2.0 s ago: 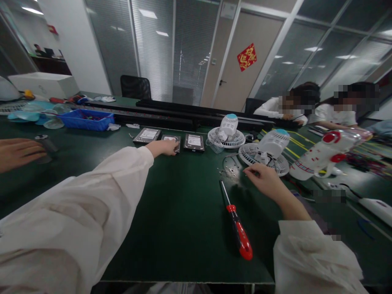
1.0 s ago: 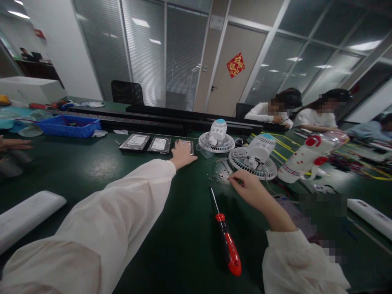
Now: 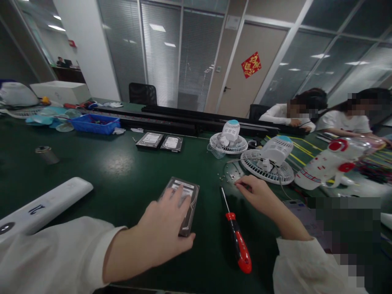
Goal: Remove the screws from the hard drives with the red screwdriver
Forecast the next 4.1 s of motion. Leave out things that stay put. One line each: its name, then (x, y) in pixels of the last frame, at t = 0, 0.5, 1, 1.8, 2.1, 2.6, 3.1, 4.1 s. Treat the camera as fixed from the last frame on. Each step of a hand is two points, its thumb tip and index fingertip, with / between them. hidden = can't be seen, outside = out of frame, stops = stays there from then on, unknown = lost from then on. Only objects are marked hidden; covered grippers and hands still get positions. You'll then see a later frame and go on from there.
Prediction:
hard drive with white label: (180, 204) (191, 234) (197, 235) stops
left hand: (193, 233)/(191, 199) (213, 287)/(205, 224) (209, 281)/(212, 242) unknown
right hand: (237, 184)/(233, 186) (237, 184)/(233, 186) (233, 184)/(229, 184) (224, 175)/(222, 178) (226, 175)/(225, 178) (228, 176)/(227, 179) (216, 186)/(219, 186) (211, 200)/(213, 195)

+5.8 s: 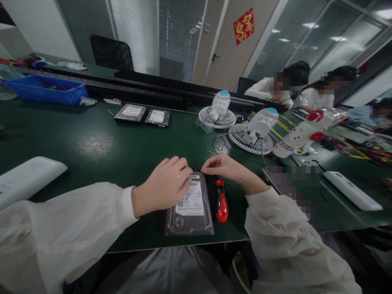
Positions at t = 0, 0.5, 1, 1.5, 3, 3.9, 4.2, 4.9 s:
red and black screwdriver: (220, 194) (220, 194) (220, 194) (220, 194) (234, 133) (225, 131) (226, 133) (227, 134)
left hand: (191, 178)/(190, 176) (191, 178)/(190, 176) (188, 174)/(191, 168) (194, 167)/(201, 169) (201, 180)/(203, 173) stops
right hand: (201, 173)/(201, 173) (201, 173)/(201, 173) (219, 162)/(214, 160) (230, 211)/(219, 208) (231, 126)/(258, 106) (224, 113)/(227, 97) (226, 115)/(234, 98) (229, 117)/(236, 97)

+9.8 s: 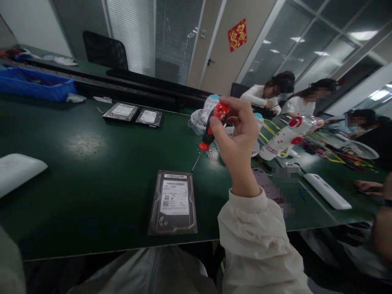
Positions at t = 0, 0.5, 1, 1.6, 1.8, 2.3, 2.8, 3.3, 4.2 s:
right hand: (214, 118)/(217, 102) (221, 119)/(226, 96) (216, 121)/(223, 96) (208, 124)/(222, 98) (217, 122)/(226, 98) (214, 123)/(223, 95) (212, 123)/(221, 97) (209, 123)/(222, 101) (205, 124)/(221, 99)

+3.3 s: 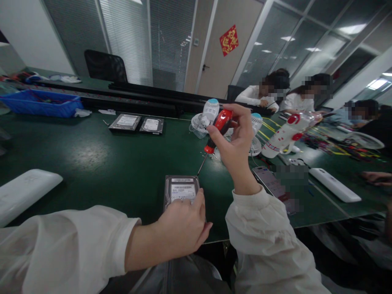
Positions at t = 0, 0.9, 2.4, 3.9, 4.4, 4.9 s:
right hand: (211, 128)/(221, 108) (208, 130)/(220, 106) (220, 126)/(224, 104) (220, 126)/(227, 105) (217, 126)/(224, 103) (216, 128)/(222, 103)

